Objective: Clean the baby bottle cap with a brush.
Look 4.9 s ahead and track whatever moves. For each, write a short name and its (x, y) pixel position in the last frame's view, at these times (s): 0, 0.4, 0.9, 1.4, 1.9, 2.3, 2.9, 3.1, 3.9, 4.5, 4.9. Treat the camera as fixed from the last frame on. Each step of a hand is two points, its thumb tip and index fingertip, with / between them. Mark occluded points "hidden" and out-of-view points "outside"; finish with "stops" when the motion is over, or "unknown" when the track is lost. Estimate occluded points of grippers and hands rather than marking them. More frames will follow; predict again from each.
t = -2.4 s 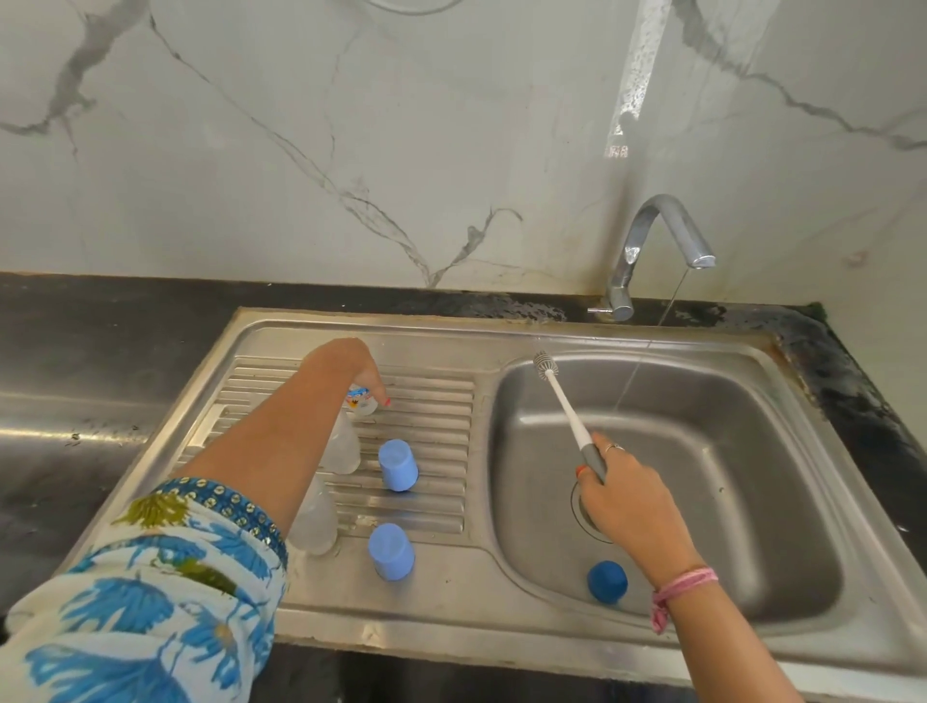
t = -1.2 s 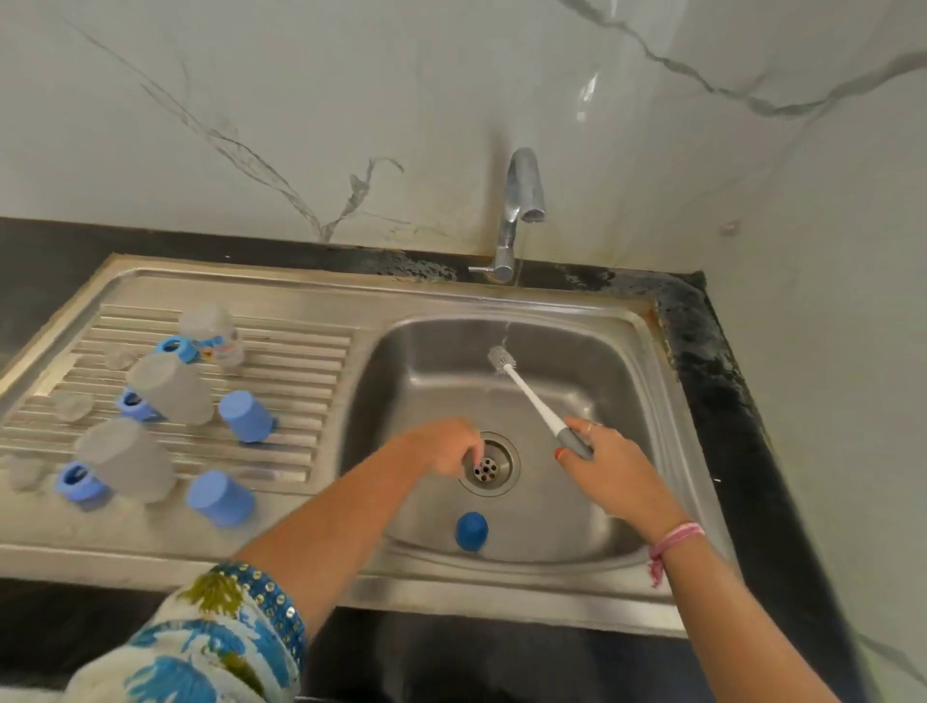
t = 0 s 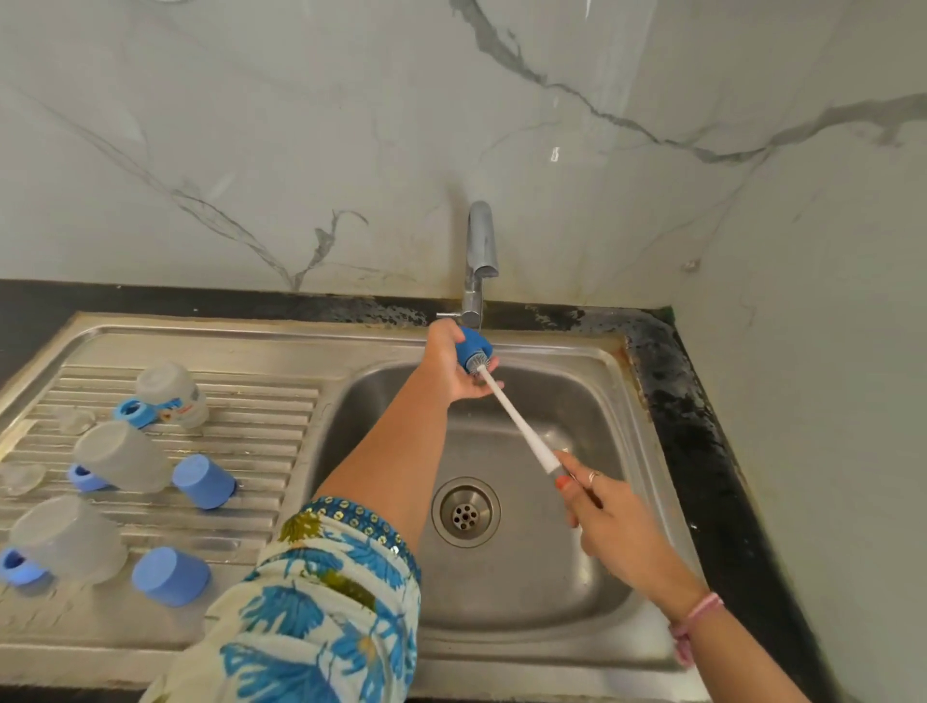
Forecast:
white and grey bottle brush: (539, 448) (544, 451) (548, 436) (546, 435) (533, 408) (517, 404) (528, 409) (528, 437) (535, 427) (553, 439) (548, 448)
dark blue domed bottle cap: (474, 349) (476, 348) (470, 332) (473, 353) (484, 347) (464, 337) (469, 343) (454, 340) (454, 327) (480, 343) (484, 340)
left hand: (470, 342)/(475, 345) (487, 326)/(479, 339) (465, 312)/(484, 327) (470, 329)/(473, 340) (479, 326)/(481, 337) (453, 314)/(466, 328) (448, 317)/(474, 340) (430, 302)/(458, 331) (464, 294)/(468, 307) (470, 326)/(481, 332) (487, 312)/(487, 323)
right hand: (564, 472)/(553, 441) (576, 478)/(561, 467) (570, 467)/(531, 462) (556, 476)/(558, 414) (537, 439)/(543, 386) (524, 437)/(529, 386) (532, 440)/(538, 395) (531, 475)/(535, 421) (550, 451)/(542, 461) (566, 462)/(557, 430) (561, 481)/(552, 452)

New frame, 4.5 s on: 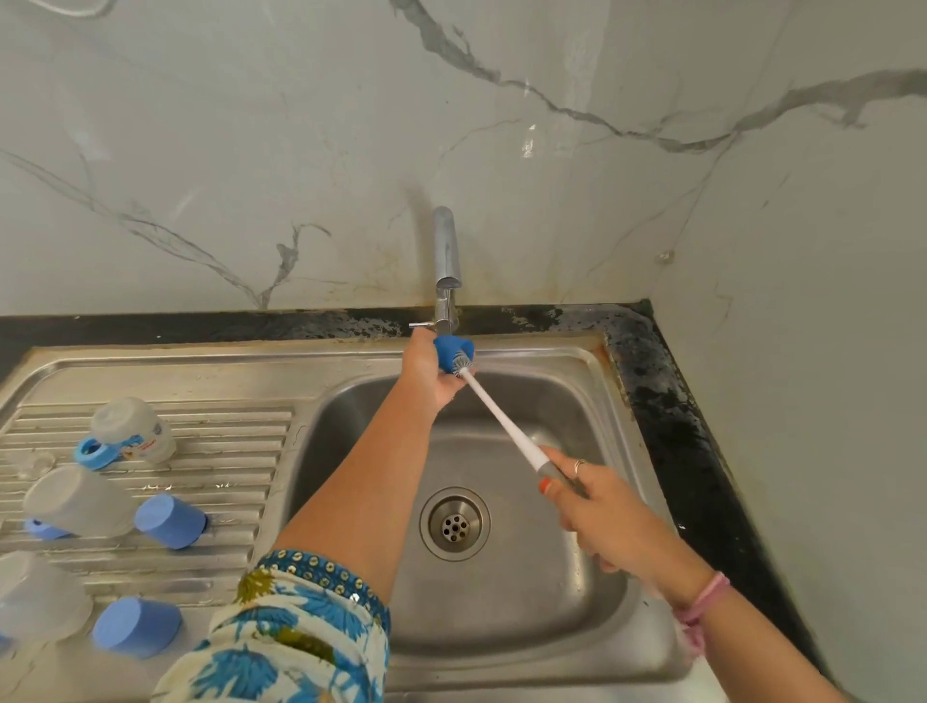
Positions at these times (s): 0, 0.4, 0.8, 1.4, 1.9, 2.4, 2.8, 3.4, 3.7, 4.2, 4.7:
white and grey bottle brush: (530, 451) (526, 460) (545, 443) (560, 436) (518, 422) (528, 431) (527, 415) (532, 416) (521, 423) (513, 422) (506, 431)
dark blue domed bottle cap: (453, 352) (457, 350) (463, 336) (457, 341) (434, 358) (424, 348) (437, 337) (455, 343) (447, 348) (441, 342) (432, 337)
left hand: (442, 335)/(454, 341) (458, 321)/(460, 331) (459, 316)/(465, 323) (458, 309)/(460, 323) (424, 330)/(438, 341) (421, 320)/(431, 346) (433, 309)/(439, 337) (455, 335)/(463, 342) (441, 331)/(457, 339) (434, 326)/(452, 338) (425, 322)/(442, 335)
right hand: (544, 475)/(535, 441) (540, 495)/(531, 464) (557, 471)/(549, 423) (577, 465)/(567, 428) (528, 440)/(517, 412) (533, 451)/(527, 415) (534, 439)/(531, 399) (539, 438)/(539, 403) (529, 446)/(525, 413) (520, 449)/(520, 415) (511, 452)/(512, 432)

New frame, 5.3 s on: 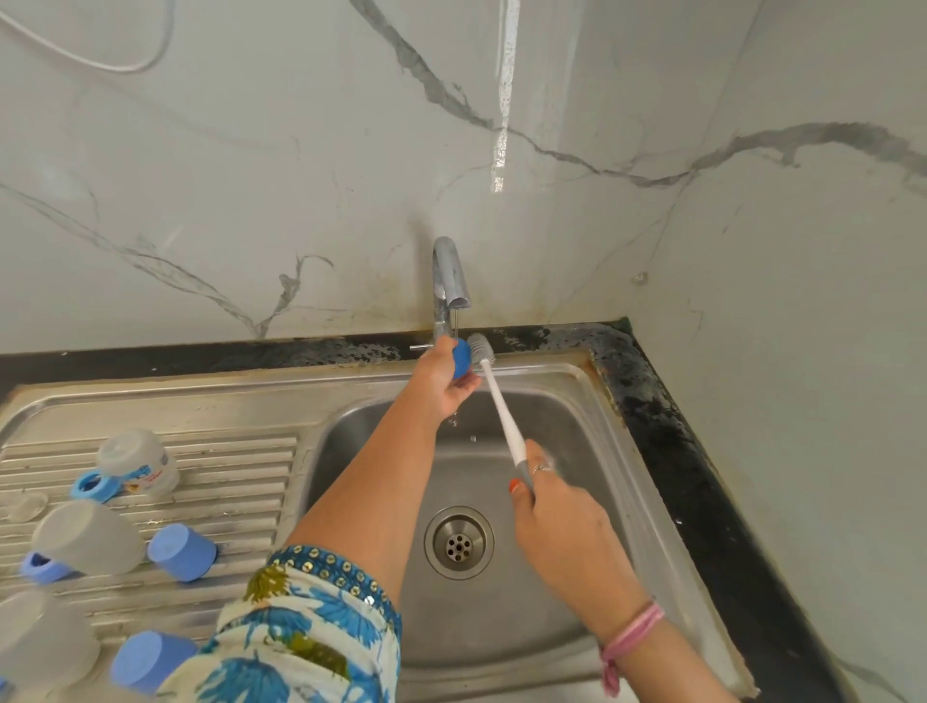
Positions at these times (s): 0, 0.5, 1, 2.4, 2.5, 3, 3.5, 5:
white and grey bottle brush: (514, 441) (533, 444) (550, 419) (565, 430) (554, 435) (535, 423) (520, 425) (527, 430)
dark blue domed bottle cap: (459, 359) (461, 358) (444, 353) (462, 350) (456, 352) (462, 359) (447, 367) (433, 366)
left hand: (457, 342)/(463, 351) (469, 354)/(454, 338) (440, 347)/(453, 346) (458, 330)/(469, 339) (455, 326)/(463, 335) (452, 344)/(454, 340) (437, 362)/(441, 351) (451, 372)/(424, 350)
right hand: (516, 473)/(529, 427) (535, 478)/(541, 428) (577, 440)/(551, 397) (575, 454)/(566, 415) (566, 461)/(558, 418) (544, 447)/(541, 412) (530, 440)/(520, 420) (534, 457)/(532, 416)

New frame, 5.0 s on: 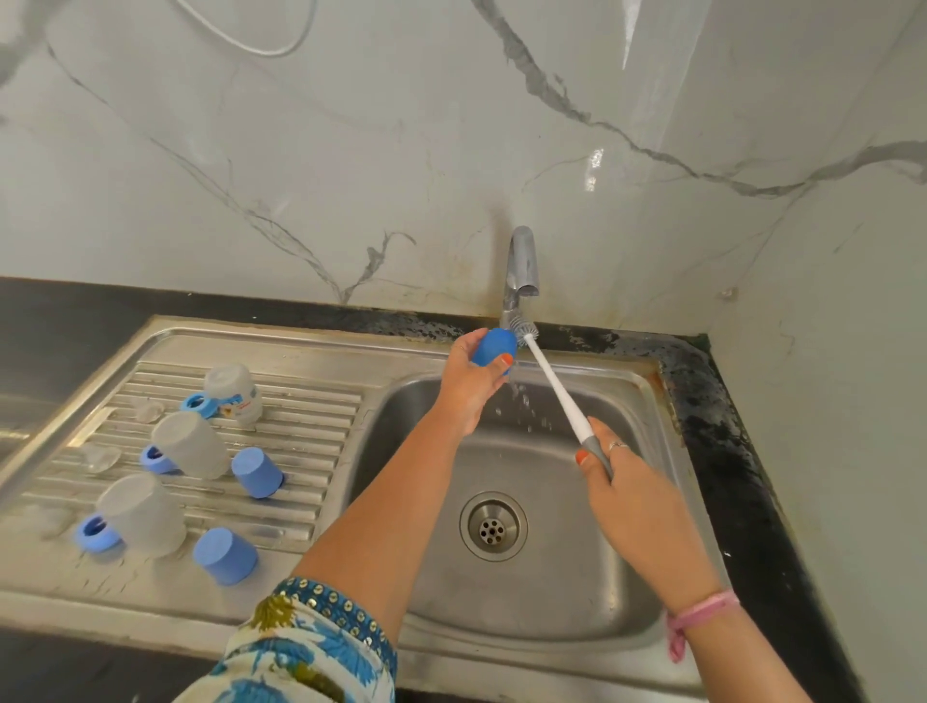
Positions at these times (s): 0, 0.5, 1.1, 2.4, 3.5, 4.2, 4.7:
white and grey bottle brush: (578, 423) (528, 464) (506, 454) (583, 490) (586, 467) (596, 471) (648, 517)
dark blue domed bottle cap: (495, 348) (403, 373) hidden (303, 420) stops
chrome tap lever: (488, 332) (488, 332) (488, 332) (488, 332) (488, 332) (510, 327) (509, 321)
left hand: (512, 357)/(489, 333) (427, 381)/(395, 361) (312, 401)/(281, 381) (522, 373)/(520, 378) (495, 340)/(517, 355) (516, 349)/(514, 315) (494, 451)/(501, 449)
right hand: (580, 450)/(586, 411) (538, 494)/(537, 469) (521, 481)/(519, 464) (597, 522)/(580, 528) (600, 497)/(574, 506) (602, 497)/(589, 503) (656, 547)/(652, 506)

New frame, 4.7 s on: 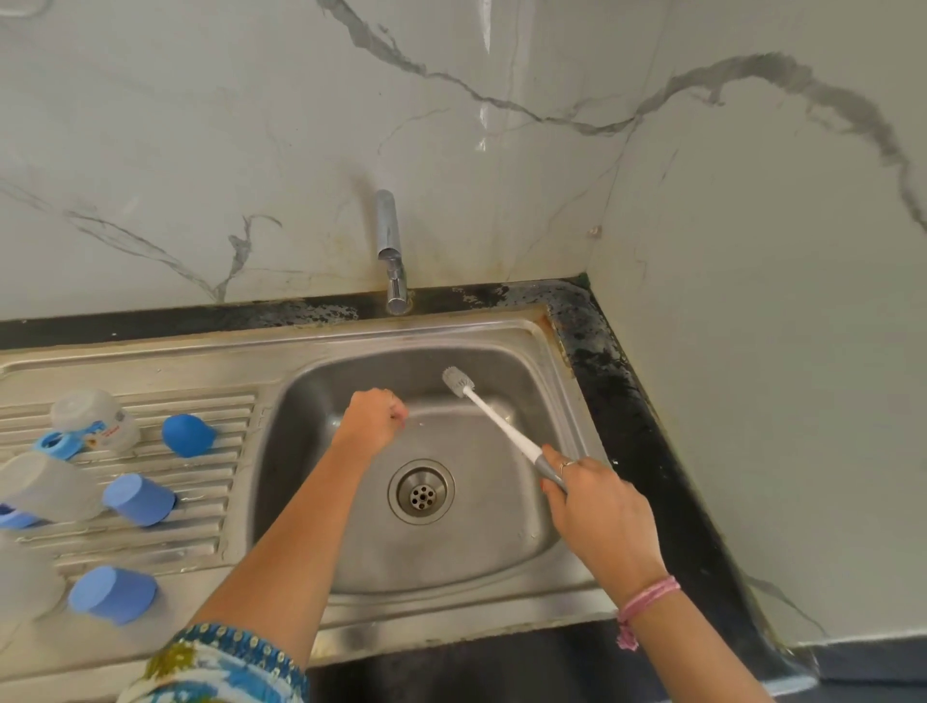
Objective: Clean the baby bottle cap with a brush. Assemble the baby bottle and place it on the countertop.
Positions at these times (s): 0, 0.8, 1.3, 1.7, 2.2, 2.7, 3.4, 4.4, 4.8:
white and grey bottle brush: (524, 445) (665, 433) (657, 443) (648, 448) (635, 469) hidden hidden hidden hidden
left hand: (398, 420)/(406, 417) (444, 480)/(441, 461) (444, 477)/(445, 460) (430, 477)/(432, 462) (389, 516)/(391, 477) (117, 582)/(139, 543) outside outside outside
right hand: (543, 470)/(538, 435) (666, 485)/(673, 446) (658, 503)/(671, 469) (649, 503)/(675, 463) (458, 498)/(469, 446) (181, 540)/(205, 487) outside outside outside

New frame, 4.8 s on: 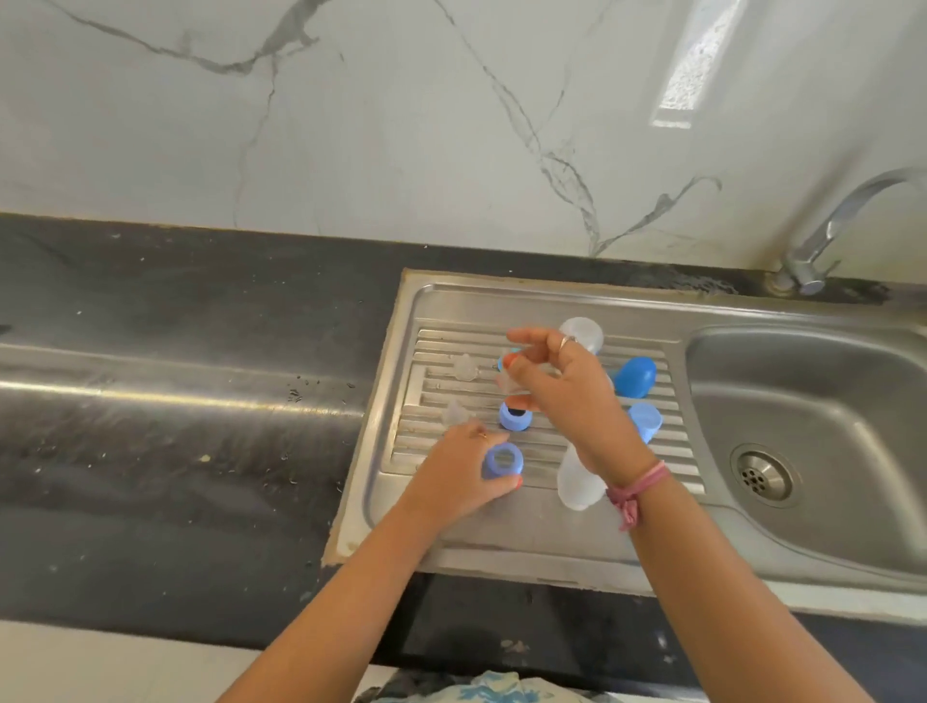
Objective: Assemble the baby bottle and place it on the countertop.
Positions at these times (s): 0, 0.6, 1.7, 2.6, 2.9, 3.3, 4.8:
light blue bottle collar ring: (504, 462) (464, 369) (501, 355) (498, 329) (494, 331) (494, 346) (494, 371)
clear silicone bottle nipple: (513, 381) (474, 387) (514, 360) (479, 322) (475, 321) (473, 332) (513, 347)
left hand: (522, 477)/(515, 436) (460, 353)/(482, 361) (493, 357)/(503, 356) (457, 307)/(470, 310) (452, 306)/(461, 308) (446, 306)/(461, 315) (489, 357)/(498, 358)
right hand: (512, 355)/(506, 339) (476, 394)/(470, 368) (488, 392)/(511, 321) (472, 353)/(482, 304) (468, 356)/(479, 307) (464, 368)/(485, 317) (510, 338)/(488, 329)

